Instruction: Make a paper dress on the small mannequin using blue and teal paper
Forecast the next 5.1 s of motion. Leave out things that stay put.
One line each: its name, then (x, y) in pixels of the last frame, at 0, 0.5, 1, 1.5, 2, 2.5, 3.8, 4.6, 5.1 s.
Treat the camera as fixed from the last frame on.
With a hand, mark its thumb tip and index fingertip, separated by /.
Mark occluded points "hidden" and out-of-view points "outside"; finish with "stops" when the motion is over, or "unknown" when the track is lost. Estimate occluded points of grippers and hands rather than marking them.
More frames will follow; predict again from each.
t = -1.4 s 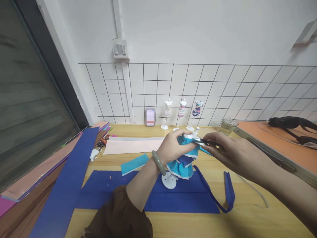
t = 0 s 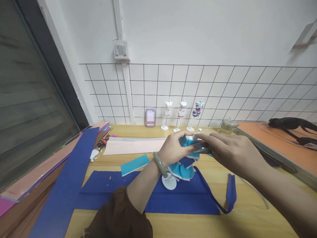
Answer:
small mannequin in teal and blue paper dress: (184, 159) (183, 157) (180, 155) (181, 155) (177, 153) (170, 146) (186, 153) (202, 149) (198, 148)
black thread snips: (205, 149) (224, 132) (220, 143) (216, 154) stops
left hand: (201, 147)/(197, 137) (196, 144)/(190, 133) (190, 141)/(185, 126) (192, 141)/(188, 128) (185, 137)/(182, 124) (172, 128)/(166, 121) (192, 139)/(180, 120) (199, 143)/(196, 132) (203, 139)/(196, 128)
right hand: (214, 143)/(198, 138) (215, 136)/(214, 134) unknown

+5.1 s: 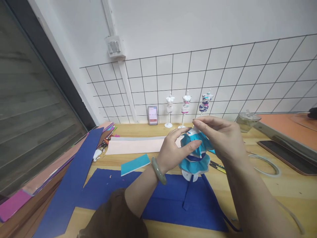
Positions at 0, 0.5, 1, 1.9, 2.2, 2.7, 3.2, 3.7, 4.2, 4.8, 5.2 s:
small mannequin in teal and blue paper dress: (194, 153) (190, 152) (164, 140) stops
left hand: (200, 142)/(194, 128) (193, 137)/(192, 130) (165, 124)/(165, 124) (164, 124)/(164, 124) (164, 123)/(163, 124) (161, 122)/(162, 123) (165, 123)/(167, 125) stops
right hand: (195, 122)/(194, 122) (188, 123)/(186, 122) (168, 140)/(172, 133) (169, 140)/(165, 136) (168, 140)/(164, 139) (166, 133)/(165, 142) (164, 137)/(173, 147) (164, 137)/(171, 139) (165, 137)/(171, 137) (167, 138)/(169, 134) (168, 138)/(170, 133)

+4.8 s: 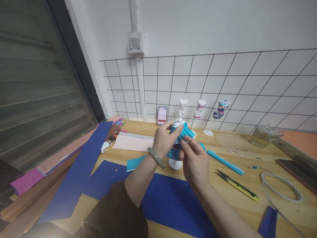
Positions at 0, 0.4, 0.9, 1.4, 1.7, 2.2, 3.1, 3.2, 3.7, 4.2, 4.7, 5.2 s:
left hand: (182, 126)/(180, 128) (182, 126)/(180, 126) (181, 125)/(180, 126) (181, 126)/(181, 125) (181, 126)/(181, 126) (183, 126)/(183, 129) (184, 131)/(182, 126) (184, 131)/(182, 125) (185, 132)/(183, 126) (186, 135)/(183, 127) (183, 139)/(184, 125) (183, 139)/(184, 126)
right hand: (182, 141)/(184, 137) (183, 141)/(183, 136) (183, 142)/(182, 138) (182, 142)/(181, 138) (186, 142)/(182, 140) (183, 141)/(178, 139) (190, 139)/(186, 149) (194, 138)/(190, 149) (188, 139)/(187, 146) (184, 140)/(185, 144) (185, 139)/(187, 147) (184, 142)/(186, 142)

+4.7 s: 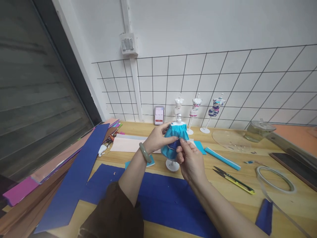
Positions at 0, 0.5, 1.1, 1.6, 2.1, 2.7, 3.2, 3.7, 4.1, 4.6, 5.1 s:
left hand: (179, 139)/(179, 124) (179, 138)/(180, 125) (179, 139)/(181, 128) (177, 141)/(181, 131) (179, 141)/(179, 136) (181, 139)/(180, 132) (181, 140)/(180, 132) (181, 141)/(180, 133) (182, 138)/(178, 133) (181, 138)/(179, 132) (181, 139)/(179, 125)

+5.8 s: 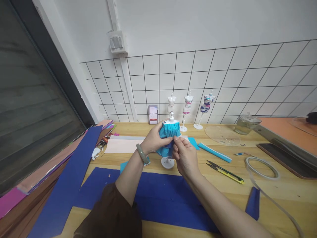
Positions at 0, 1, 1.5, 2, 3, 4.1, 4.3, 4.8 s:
left hand: (174, 138)/(173, 124) (176, 136)/(172, 124) (175, 136)/(172, 123) (177, 137)/(172, 124) (176, 137)/(172, 122) (176, 136)/(168, 115) stops
right hand: (175, 136)/(176, 144) (174, 137)/(175, 140) (177, 135)/(178, 144) (176, 135)/(176, 141) (179, 135)/(183, 143) (179, 134)/(183, 141) (179, 135)/(184, 143) (180, 135)/(187, 145)

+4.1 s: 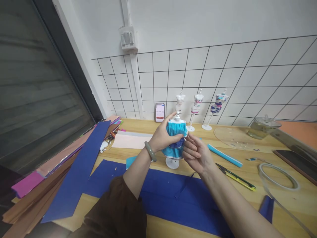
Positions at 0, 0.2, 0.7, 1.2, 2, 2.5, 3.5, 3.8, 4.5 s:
right hand: (188, 134)/(191, 141) (187, 134)/(192, 143) (188, 134)/(195, 145) (188, 135)/(198, 146) (186, 136)/(189, 143) (184, 135)/(188, 144) (182, 136)/(183, 140) (185, 135)/(185, 140) (186, 135)/(184, 136)

